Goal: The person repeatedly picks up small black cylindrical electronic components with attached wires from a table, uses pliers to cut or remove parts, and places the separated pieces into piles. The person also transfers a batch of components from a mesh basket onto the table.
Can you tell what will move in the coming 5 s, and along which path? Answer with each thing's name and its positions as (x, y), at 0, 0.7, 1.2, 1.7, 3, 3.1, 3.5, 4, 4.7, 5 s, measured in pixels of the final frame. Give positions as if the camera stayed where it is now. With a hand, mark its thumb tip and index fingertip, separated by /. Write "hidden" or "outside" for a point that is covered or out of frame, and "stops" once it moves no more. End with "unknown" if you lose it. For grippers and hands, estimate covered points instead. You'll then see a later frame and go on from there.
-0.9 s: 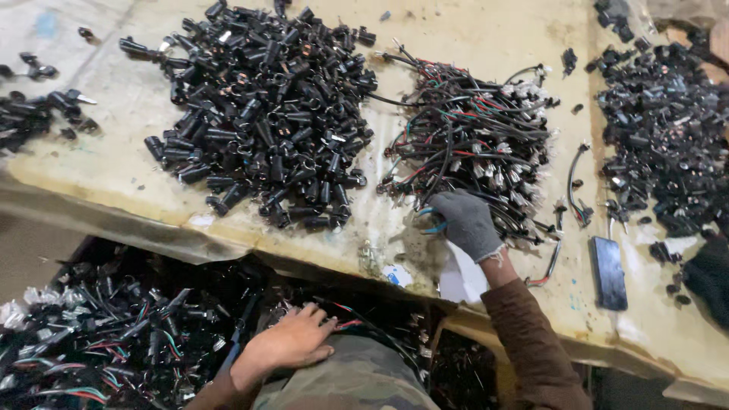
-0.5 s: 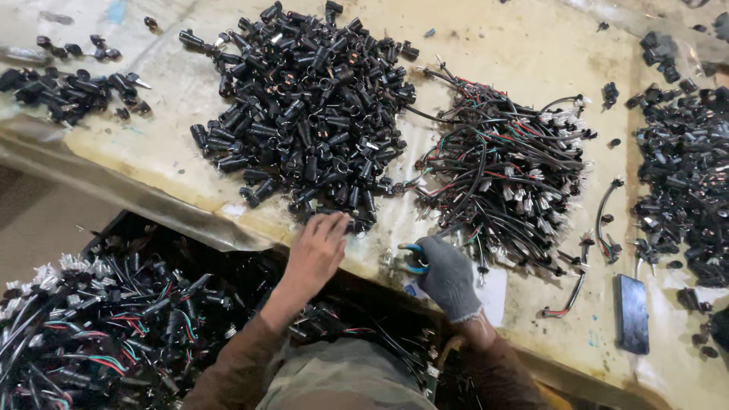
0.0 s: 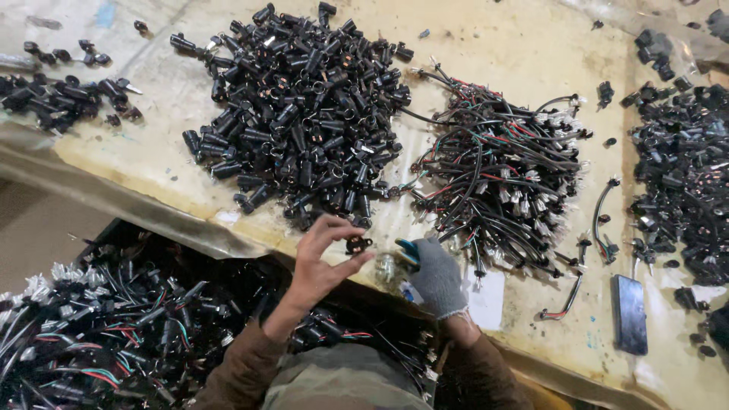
blue-handled pliers: (407, 254) (424, 343) (481, 336) (466, 334) (485, 237) (452, 257) (454, 201) (520, 178) (402, 250) (488, 261)
black cylindrical switch body: (358, 244) (382, 336) (386, 332) (395, 354) hidden hidden hidden hidden hidden hidden
black sleeved wire harness: hidden (397, 244) (389, 265) (399, 273) (375, 337) (375, 337) (375, 337) (375, 337) hidden hidden
left hand: (366, 256)/(358, 232) (400, 359)/(399, 342) (396, 339)/(390, 328) (411, 371)/(416, 353) (328, 352)/(340, 317) (327, 353)/(340, 317) (327, 353)/(340, 318) (330, 354)/(341, 317) (352, 299)/(363, 281) (312, 229)/(313, 207)
right hand: (411, 267)/(411, 248) (411, 351)/(408, 333) (473, 347)/(456, 324) (463, 332)/(442, 331) (469, 235)/(478, 231) (454, 255)/(456, 239) (441, 206)/(462, 211) (490, 177)/(499, 182) (395, 255)/(410, 250) (468, 251)/(465, 248)

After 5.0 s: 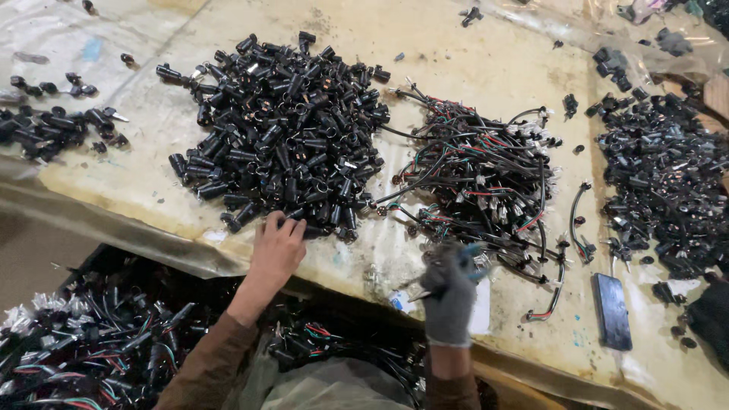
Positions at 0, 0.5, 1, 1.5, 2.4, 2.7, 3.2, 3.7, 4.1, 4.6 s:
blue-handled pliers: (473, 260) (405, 272) (407, 263) (494, 331) (459, 323) (464, 336) (459, 216) (605, 184) (610, 210) (402, 268)
black cylindrical switch body: (293, 218) (334, 236) (395, 330) (380, 328) (386, 365) (382, 355) (333, 325) (356, 319) hidden hidden
black sleeved wire harness: hidden hidden hidden (454, 238) (376, 299) (382, 294) (376, 333) (388, 318) hidden hidden
black sleeved wire harness: hidden hidden hidden hidden hidden hidden hidden (531, 200) (534, 214) (451, 231)
left hand: (303, 241)/(303, 219) (341, 243)/(333, 227) (407, 348)/(394, 322) (398, 347)/(400, 333) (395, 380)/(392, 360) (397, 370)/(401, 347) (354, 336)/(362, 331) (388, 331)/(400, 316) outside (369, 221)/(358, 217)
right hand: (453, 251)/(450, 249) (406, 281)/(411, 261) (406, 270)/(413, 263) (436, 307)/(443, 303) (479, 330)/(444, 338) (441, 325)/(423, 333) (440, 215)/(453, 210) (562, 155)/(571, 166) (563, 185)/(557, 197) (399, 276)/(405, 263)

